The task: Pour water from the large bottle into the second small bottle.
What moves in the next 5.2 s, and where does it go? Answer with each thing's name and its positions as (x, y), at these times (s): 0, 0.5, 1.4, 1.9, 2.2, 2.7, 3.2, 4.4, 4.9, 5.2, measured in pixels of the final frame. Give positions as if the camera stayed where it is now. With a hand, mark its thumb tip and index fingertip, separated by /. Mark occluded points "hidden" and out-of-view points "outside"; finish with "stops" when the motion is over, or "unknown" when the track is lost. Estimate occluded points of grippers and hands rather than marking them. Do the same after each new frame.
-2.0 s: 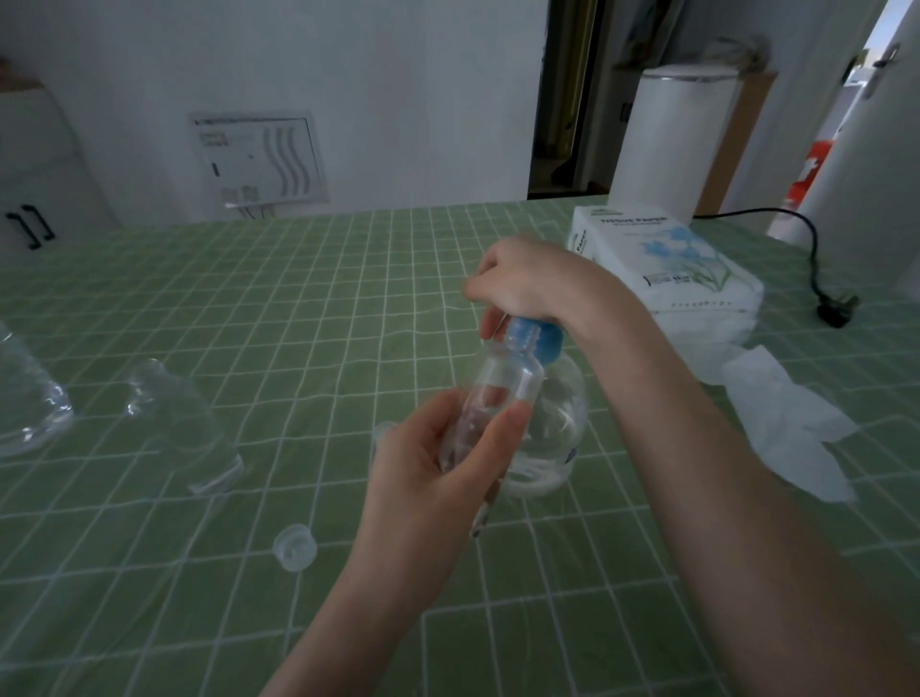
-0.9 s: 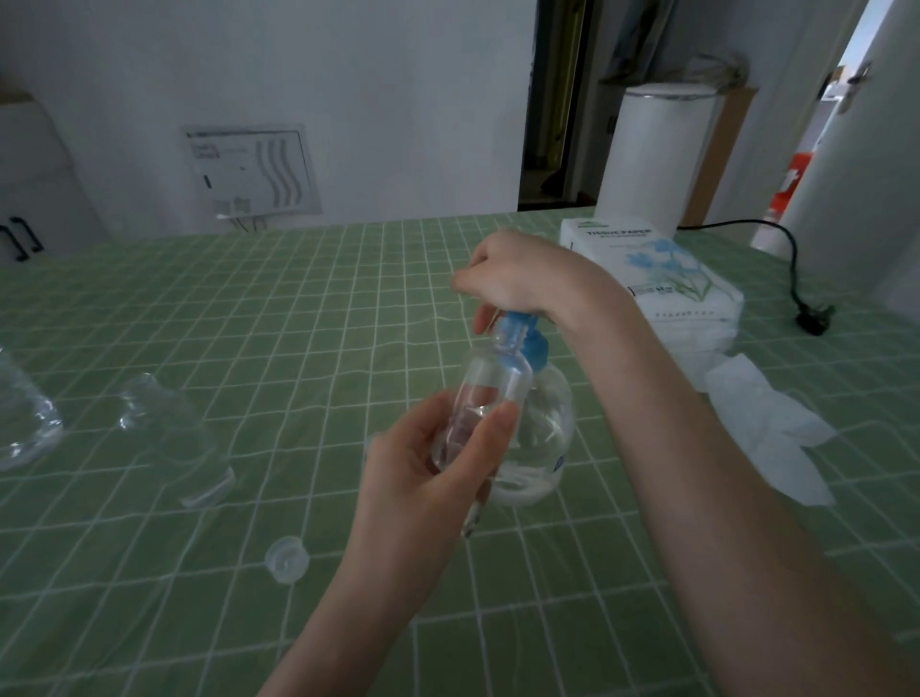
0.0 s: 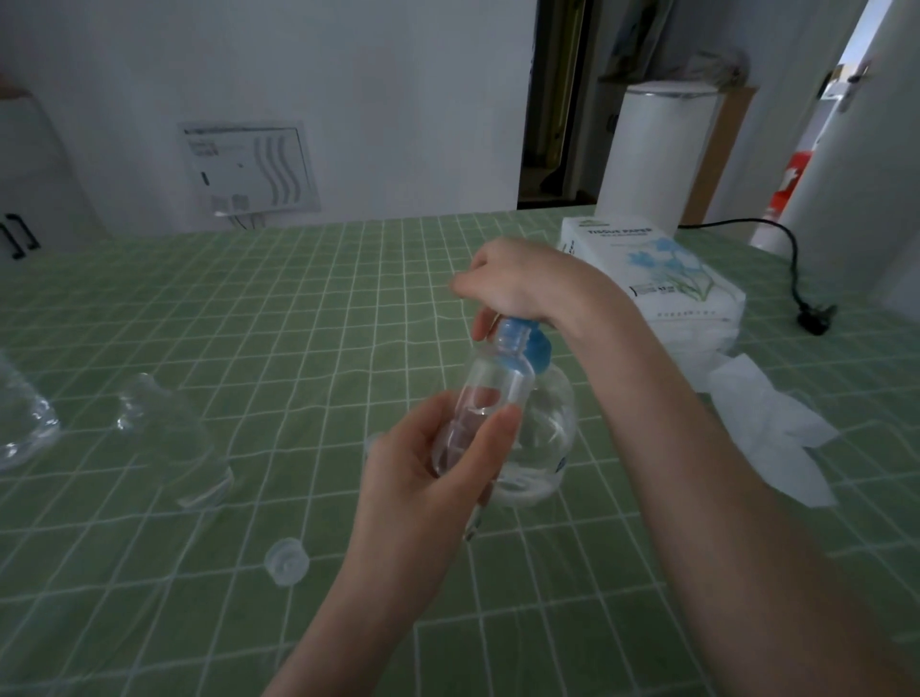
left hand: (529, 414)/(528, 416) (522, 420)/(525, 426) (520, 421)/(532, 414) (523, 417)/(535, 412) (520, 425)/(530, 424) (521, 416)/(527, 407) (523, 428)/(526, 423) (523, 427)/(528, 438) (525, 415)/(527, 417) (516, 426)/(526, 436)

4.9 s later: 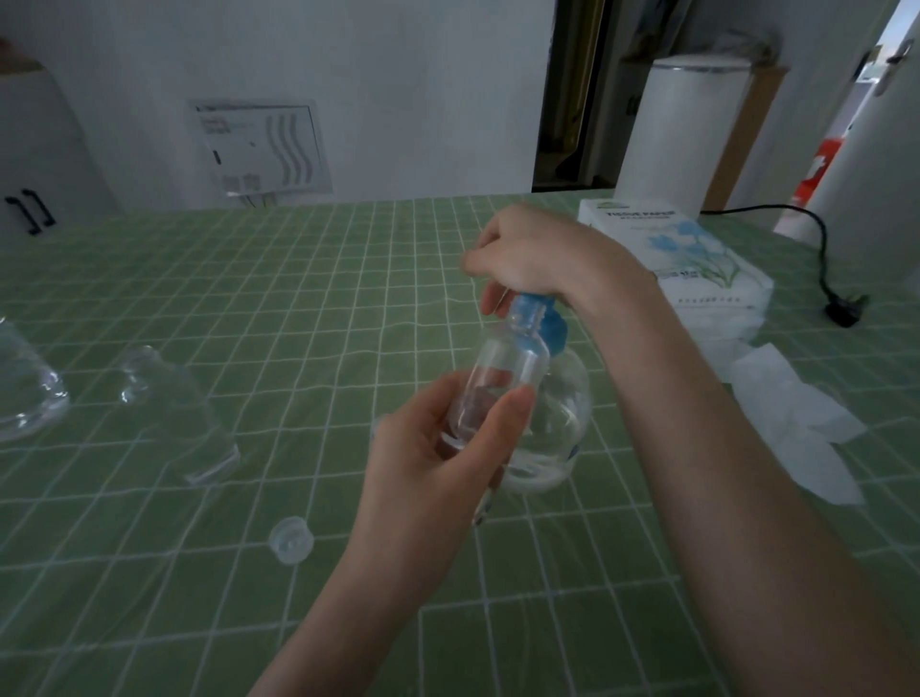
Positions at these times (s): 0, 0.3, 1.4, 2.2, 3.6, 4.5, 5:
left hand: (542, 398)/(542, 401) (532, 409)/(541, 420) (534, 398)/(538, 396) (534, 403)/(543, 402) (542, 399)/(540, 391) (537, 405)/(545, 398) (540, 405)/(545, 400)
right hand: (462, 259)/(469, 268) (468, 276)/(472, 284) (465, 265)/(469, 275) (469, 265)/(472, 274) (471, 259)/(473, 265) (465, 266)/(470, 272) (463, 263)/(473, 278)

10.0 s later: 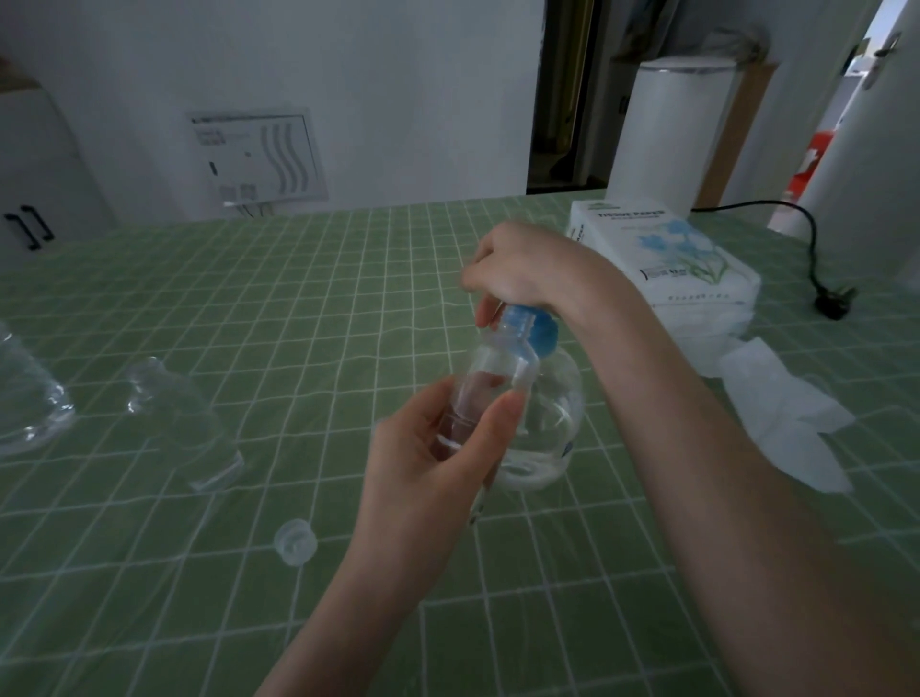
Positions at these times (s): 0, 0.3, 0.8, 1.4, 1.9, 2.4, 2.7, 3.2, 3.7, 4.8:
left hand: (525, 403)/(532, 402) (533, 401)/(535, 395) (534, 405)/(539, 393) (519, 396)/(531, 391) (519, 379)/(526, 388) (518, 405)/(525, 397) (515, 397)/(530, 389) (515, 406)/(532, 394) (517, 391)/(530, 391) (515, 402)/(526, 413)

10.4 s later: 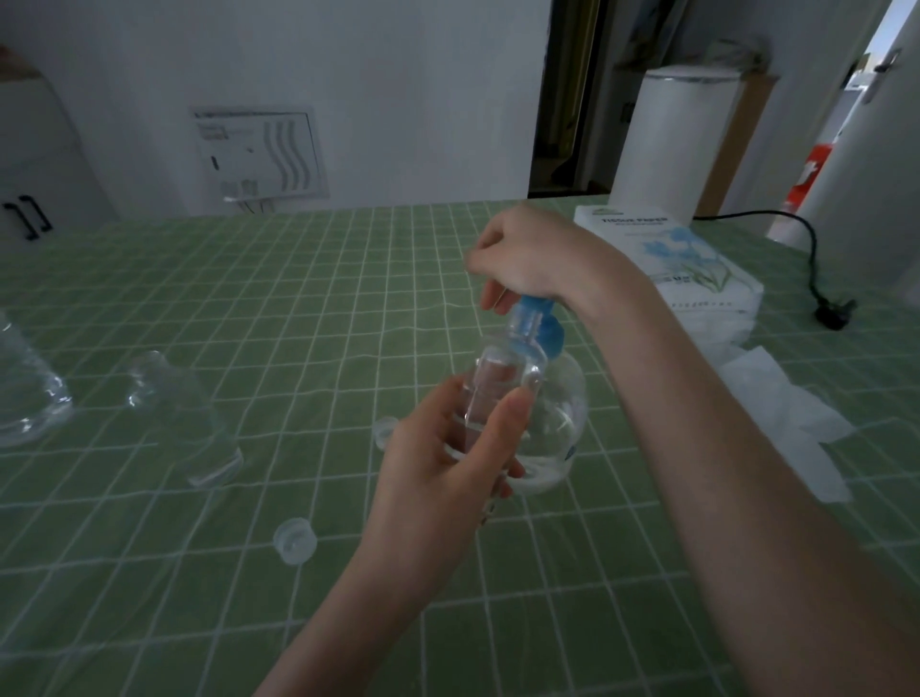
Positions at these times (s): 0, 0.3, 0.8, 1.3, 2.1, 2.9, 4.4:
left hand: (531, 401)/(542, 395) (525, 405)/(534, 411) (527, 398)/(540, 396) (529, 397)/(543, 399) (528, 396)/(541, 395) (530, 398)/(545, 392) (543, 387)/(535, 399)
right hand: (470, 262)/(472, 271) (468, 283)/(472, 291) (469, 272)/(472, 288) (473, 267)/(478, 278) (472, 263)/(473, 278) (464, 270)/(464, 281) (468, 276)/(467, 283)

